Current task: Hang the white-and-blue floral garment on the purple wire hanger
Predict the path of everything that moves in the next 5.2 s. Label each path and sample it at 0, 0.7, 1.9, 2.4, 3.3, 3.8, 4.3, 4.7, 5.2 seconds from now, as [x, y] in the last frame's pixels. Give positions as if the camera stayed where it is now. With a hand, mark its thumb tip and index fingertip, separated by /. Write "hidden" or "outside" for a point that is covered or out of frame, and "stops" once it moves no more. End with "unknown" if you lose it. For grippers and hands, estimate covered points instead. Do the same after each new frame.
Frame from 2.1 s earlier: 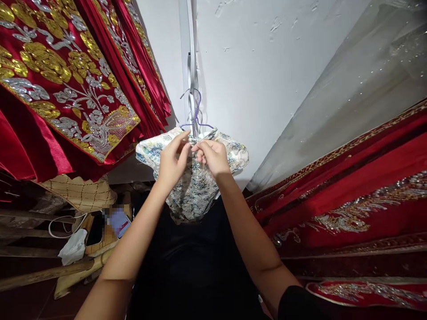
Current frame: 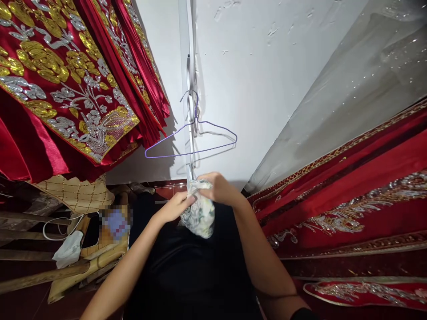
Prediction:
white-and-blue floral garment: [199, 210] [186, 181] [209, 172] [198, 167] [177, 215] [169, 198] [186, 176] [197, 174] [189, 172]
purple wire hanger: [192, 138] [192, 138] [195, 125] [193, 127] [165, 152] [146, 163] [170, 129] [189, 135] [189, 135]
left hand: [195, 196]/[198, 197] [150, 163]/[152, 163] [165, 142]/[168, 140] [147, 155]/[147, 153] [176, 162]/[181, 160] [143, 164]/[138, 170] [161, 127]/[160, 123] [195, 184]/[193, 183] [196, 196]/[201, 197]
right hand: [201, 190]/[199, 189] [218, 161]/[218, 163] unknown

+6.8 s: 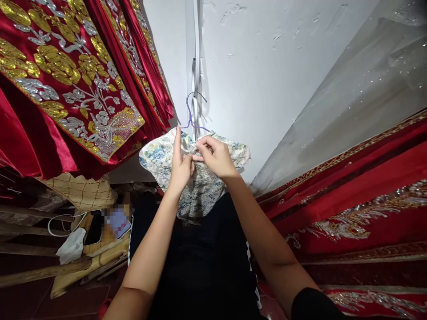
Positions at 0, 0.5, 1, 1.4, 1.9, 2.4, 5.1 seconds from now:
white-and-blue floral garment: [196, 176] [212, 176] [202, 175] [185, 195] [202, 207] [201, 188] [201, 174]
left hand: [196, 153]/[183, 133] [186, 168]/[170, 156] [159, 148]/[162, 149] [158, 177]/[161, 172] [198, 178]/[209, 172] [175, 195]/[170, 196] [158, 144]/[157, 148]
right hand: [199, 144]/[198, 149] [280, 147]/[273, 153] [257, 176]/[253, 178] [215, 177]/[213, 171] [207, 175]/[196, 187] [218, 163]/[214, 163] unknown

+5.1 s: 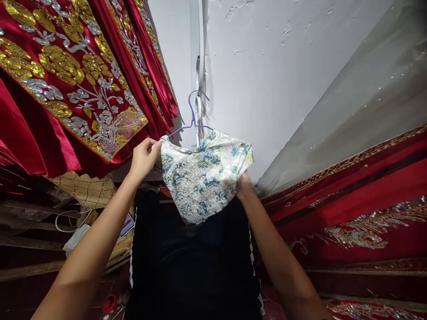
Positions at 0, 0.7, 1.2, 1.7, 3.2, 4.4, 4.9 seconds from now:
white-and-blue floral garment: [204, 174] [189, 205] [154, 229] [190, 178] [194, 172] [198, 178] [201, 168]
purple wire hanger: [193, 132] [162, 161] [151, 183] [207, 139] [199, 138] stops
left hand: [160, 143]/[160, 147] [174, 146]/[179, 150] [188, 167]/[199, 164] [143, 155]/[157, 152] [194, 202]/[195, 199] [200, 146]/[200, 143] [145, 162]/[148, 168]

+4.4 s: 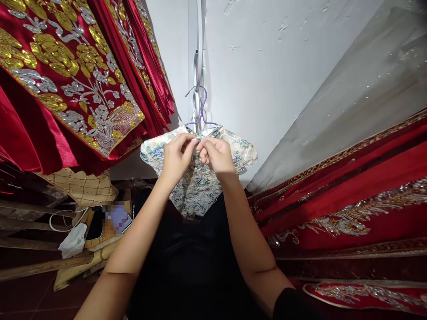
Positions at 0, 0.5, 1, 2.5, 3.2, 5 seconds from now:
white-and-blue floral garment: [197, 174] [200, 165] [198, 163] [213, 194] [188, 182] [209, 170]
left hand: [199, 142]/[200, 140] [144, 159]/[147, 165] [136, 143]/[139, 143] [203, 188]/[202, 194] [161, 172]/[157, 178] [166, 140]/[166, 135]
right hand: [201, 141]/[199, 150] [197, 181]/[196, 190] [183, 181]/[182, 191] [221, 180]/[209, 161] [212, 154]/[208, 153] unknown

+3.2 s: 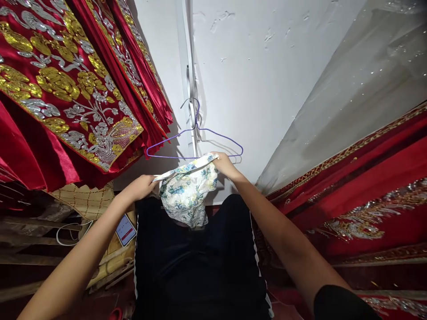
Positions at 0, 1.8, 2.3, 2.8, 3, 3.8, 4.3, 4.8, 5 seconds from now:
white-and-blue floral garment: [189, 189] [208, 177] [212, 172] [165, 240] [154, 223] [203, 182] [206, 189] [199, 170] [202, 178]
purple wire hanger: [195, 143] [192, 134] [207, 113] [174, 196] [164, 185] [197, 147] [195, 169] [191, 143] [191, 143]
left hand: [161, 181]/[159, 188] [164, 150]/[164, 145] [162, 132]/[163, 126] [179, 198]/[188, 188] [163, 177]/[168, 165] [178, 154]/[182, 142] [181, 172]/[171, 161] [189, 180]/[188, 166] [199, 184]/[198, 172]

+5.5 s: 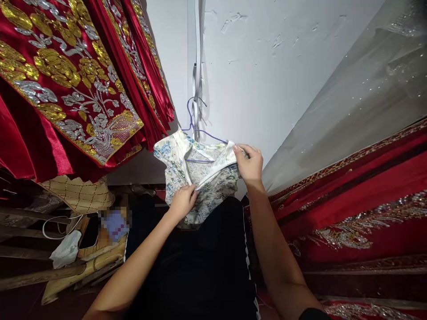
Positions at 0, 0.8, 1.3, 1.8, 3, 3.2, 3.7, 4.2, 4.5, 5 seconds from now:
white-and-blue floral garment: [202, 178] [192, 169] [193, 174] [195, 179] [202, 180] [192, 188] [187, 203] [199, 218] [191, 190] [191, 188]
left hand: [198, 193]/[197, 195] [200, 195]/[193, 190] [197, 147]/[184, 146] [195, 158]/[183, 159] unknown
right hand: [236, 147]/[234, 148] [197, 198]/[196, 197] [198, 189]/[199, 188] [200, 155]/[197, 156] [257, 180]/[249, 180] [240, 179]/[236, 183] [201, 182]/[189, 191] [197, 210]/[207, 203] [212, 157]/[207, 148] [219, 165]/[218, 167]

